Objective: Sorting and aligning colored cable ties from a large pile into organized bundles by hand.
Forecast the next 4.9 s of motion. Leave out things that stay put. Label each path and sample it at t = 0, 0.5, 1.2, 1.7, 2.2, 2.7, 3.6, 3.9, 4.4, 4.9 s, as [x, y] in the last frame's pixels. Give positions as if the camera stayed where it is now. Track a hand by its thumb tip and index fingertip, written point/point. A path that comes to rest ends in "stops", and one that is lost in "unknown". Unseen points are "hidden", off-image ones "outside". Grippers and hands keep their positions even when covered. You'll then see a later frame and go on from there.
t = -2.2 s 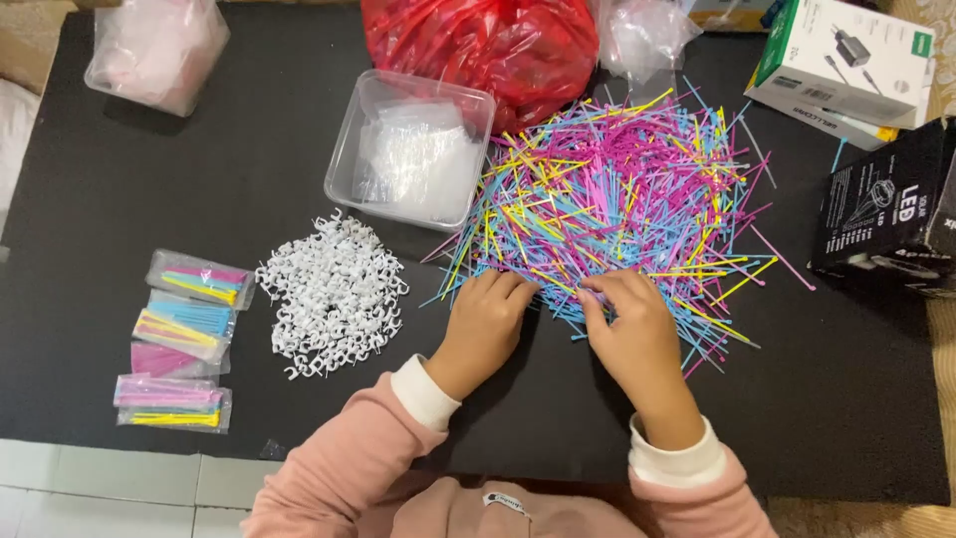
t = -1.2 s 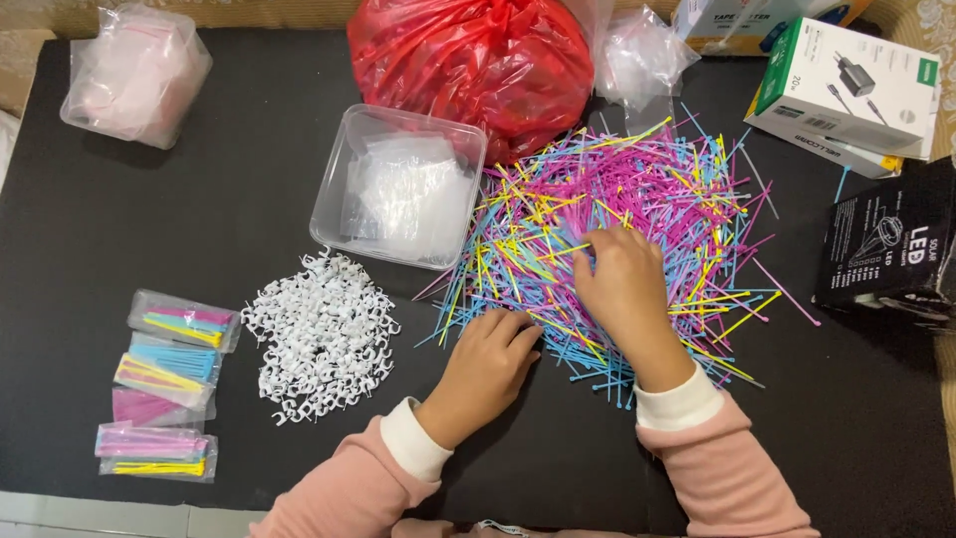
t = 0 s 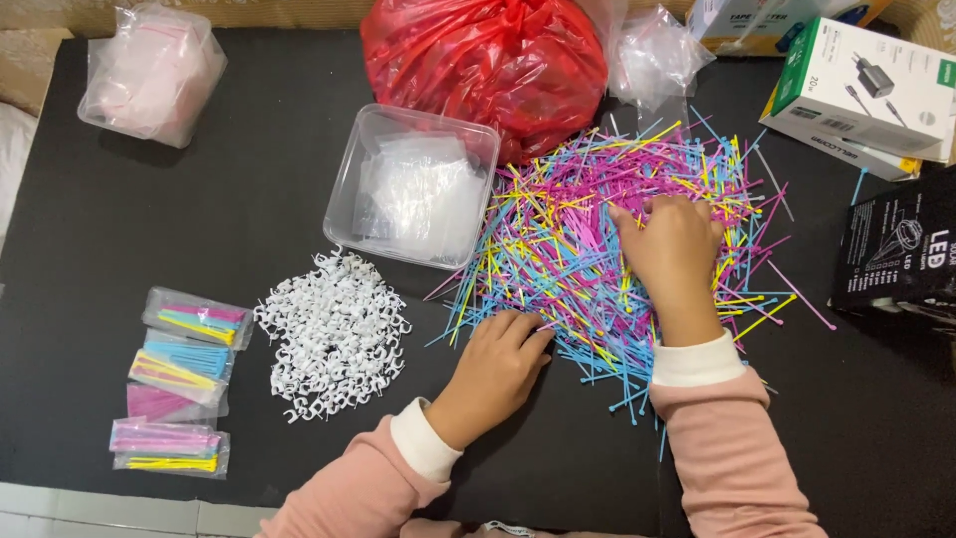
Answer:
bunch of magenta cable ties: [630, 212] [617, 228] [542, 284] [551, 279] [551, 283] [551, 283] [551, 283] [549, 281] [546, 286] [554, 283]
left hand: [544, 355]/[549, 334] [545, 357]/[550, 335] [544, 359]/[545, 341] [530, 342]/[525, 339] [466, 367]/[438, 364] [476, 347]/[470, 327] [468, 321]/[464, 311] [471, 351]/[462, 341] [476, 348]/[472, 338] [496, 328]/[491, 326]
right hand: [614, 214]/[647, 215] [605, 229]/[627, 233] [568, 301]/[576, 283] [568, 287]/[578, 254] [457, 359]/[457, 347] [533, 334]/[525, 336] [565, 319]/[556, 314] [558, 298]/[561, 280] [557, 305]/[557, 301] [547, 328]/[547, 331]

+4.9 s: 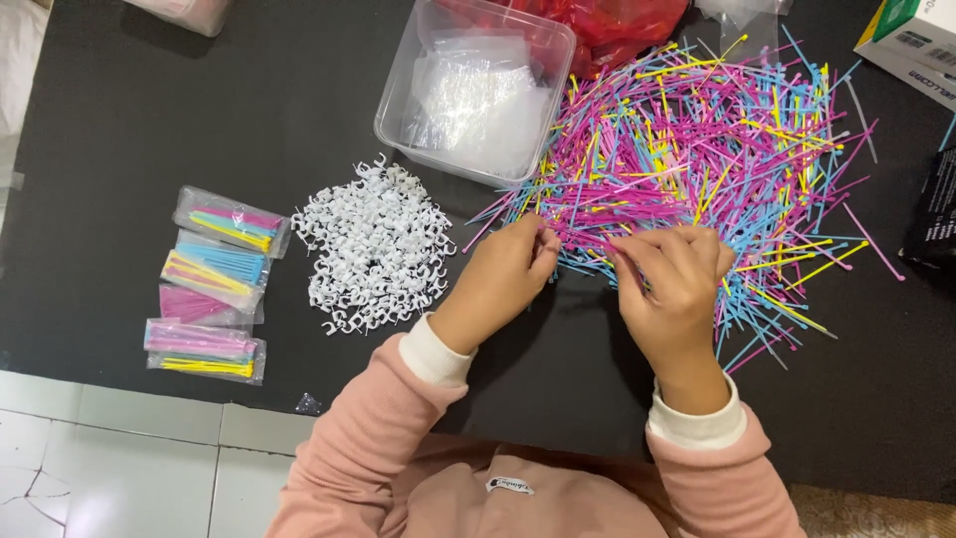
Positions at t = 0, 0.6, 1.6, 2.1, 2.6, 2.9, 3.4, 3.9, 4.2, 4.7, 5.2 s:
magenta cable tie: hidden hidden hidden [594, 261] [570, 350] [562, 368] [553, 376] stops
left hand: [553, 245]/[545, 245] [549, 237]/[551, 227] [547, 236]/[551, 228] [574, 253]/[577, 252] [546, 333]/[551, 329] [546, 350]/[550, 346] [540, 342]/[545, 337] [544, 260]/[546, 252] [550, 252]/[551, 234] [548, 253]/[551, 238] [541, 253]/[547, 247]
right hand: [612, 246]/[614, 247] [608, 257]/[613, 254] [617, 251]/[620, 252] [611, 258]/[615, 259] [580, 366]/[580, 365] [569, 385]/[569, 383] [550, 387]/[554, 380] [583, 350]/[590, 345] [589, 276]/[593, 273] [587, 267]/[589, 263] [587, 272]/[588, 272]

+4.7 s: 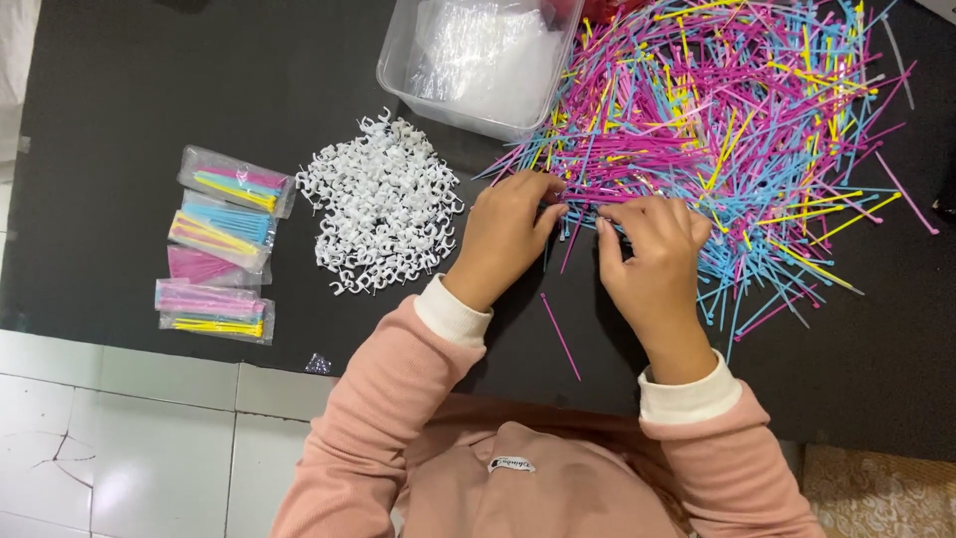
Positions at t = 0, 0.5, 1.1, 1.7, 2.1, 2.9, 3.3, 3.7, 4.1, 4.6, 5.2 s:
magenta cable tie: hidden hidden hidden [591, 202] [595, 211] [587, 273] [591, 273] [591, 283] [580, 304] [573, 310] [570, 324]
left hand: [561, 206]/[564, 189] [554, 206]/[560, 199] [565, 205]/[566, 190] [572, 203]/[574, 198] [579, 209]/[575, 206] [557, 256]/[552, 257] [556, 226]/[561, 234] [570, 259]/[575, 261] [562, 280]/[560, 277] [550, 277]/[551, 275] [544, 252]/[543, 248]
right hand: [602, 219]/[604, 214] [602, 224]/[602, 224] [604, 222]/[601, 222] [611, 219]/[610, 200] [618, 211]/[617, 214] [607, 287]/[611, 287] [617, 300]/[616, 302] [610, 300]/[610, 302] [595, 318]/[597, 320] [587, 329]/[592, 330] [574, 334]/[579, 338]

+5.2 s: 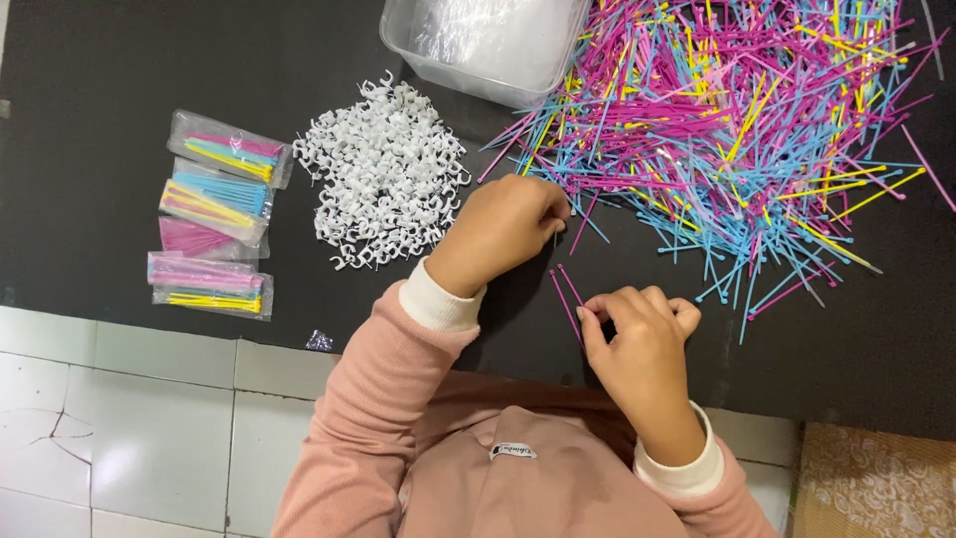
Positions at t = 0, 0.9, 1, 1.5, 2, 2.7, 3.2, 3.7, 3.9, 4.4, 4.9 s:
magenta cable tie: hidden hidden hidden hidden hidden [604, 168] [613, 165] [611, 230] [596, 284] [590, 300] [591, 309]
left hand: [555, 225]/[554, 222] [568, 192]/[570, 183] [569, 192]/[569, 183] [567, 182]/[573, 171] [569, 181]/[579, 171] [573, 166]/[579, 162] [586, 168]/[598, 154] [593, 217]/[592, 218] [573, 264]/[572, 262] [564, 268]/[565, 265] [577, 197]/[577, 194]
right hand: [584, 312]/[589, 315] [617, 251]/[620, 250] [625, 210]/[628, 204] [612, 182]/[619, 167] [617, 178]/[623, 179] [630, 164]/[636, 171] [634, 167]/[637, 175] [628, 246]/[634, 245] [606, 296]/[605, 295] [593, 307]/[594, 307] [636, 233]/[641, 234]

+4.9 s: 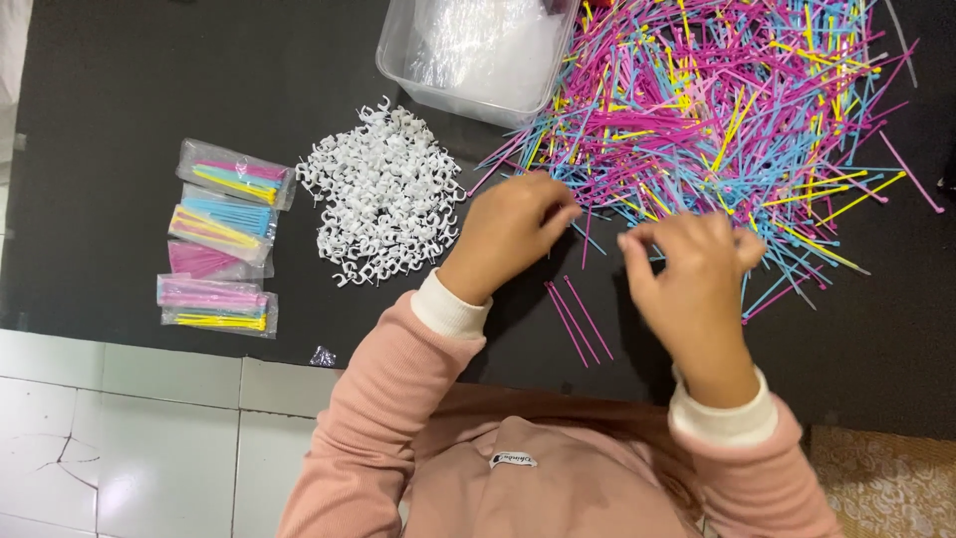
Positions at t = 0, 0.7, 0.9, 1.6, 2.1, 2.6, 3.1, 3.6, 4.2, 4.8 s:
magenta cable tie: hidden hidden [594, 188] [595, 187] [601, 212] [598, 299] [597, 301] [598, 305] [581, 315] [579, 321]
left hand: [571, 209]/[570, 207] [566, 204]/[566, 197] [563, 202]/[565, 196] [588, 189]/[588, 185] [591, 196]/[592, 196] [581, 267]/[578, 265] [572, 268]/[567, 264] [573, 267]/[568, 265] [567, 277]/[564, 274] [556, 206]/[554, 200]
right hand: [629, 242]/[634, 243] [624, 172]/[624, 168] [615, 167]/[623, 173] [597, 182]/[596, 183] [609, 212]/[610, 214] [597, 304]/[598, 301] [597, 303]/[599, 305] [597, 305]/[596, 306] [580, 319]/[579, 320] [618, 208]/[620, 203]

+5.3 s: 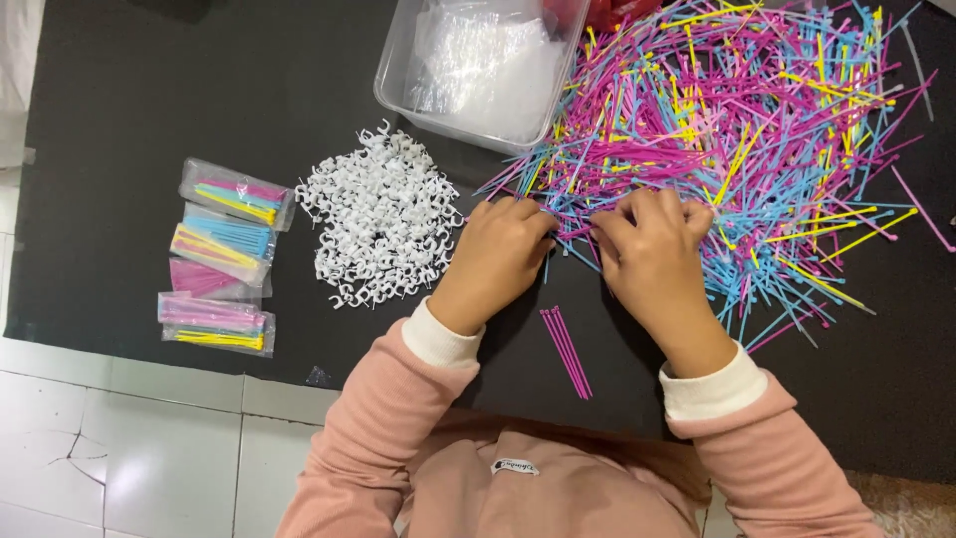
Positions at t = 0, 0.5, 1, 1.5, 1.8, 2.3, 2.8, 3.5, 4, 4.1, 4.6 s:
magenta cable tie: hidden [587, 222] [585, 222] [584, 213] [591, 217] [614, 278] [580, 335] [585, 348] [583, 350] [578, 352] [566, 353]
left hand: [549, 244]/[553, 231] [565, 230]/[564, 220] [568, 232]/[565, 223] [560, 213]/[565, 208] [566, 217]/[575, 208] [592, 254]/[598, 253] [582, 291]/[578, 292] [574, 386]/[577, 367] [575, 379]/[566, 354] [576, 379]/[567, 353] [566, 376]/[559, 352]
right hand: [598, 226]/[597, 222] [606, 216]/[610, 221] [603, 213]/[605, 216] [609, 208]/[608, 210] [612, 218]/[612, 220] [629, 294]/[629, 291] [588, 346]/[587, 346] [601, 363]/[600, 357] [597, 366]/[591, 356] [593, 367]/[588, 357] [578, 368]/[568, 357]

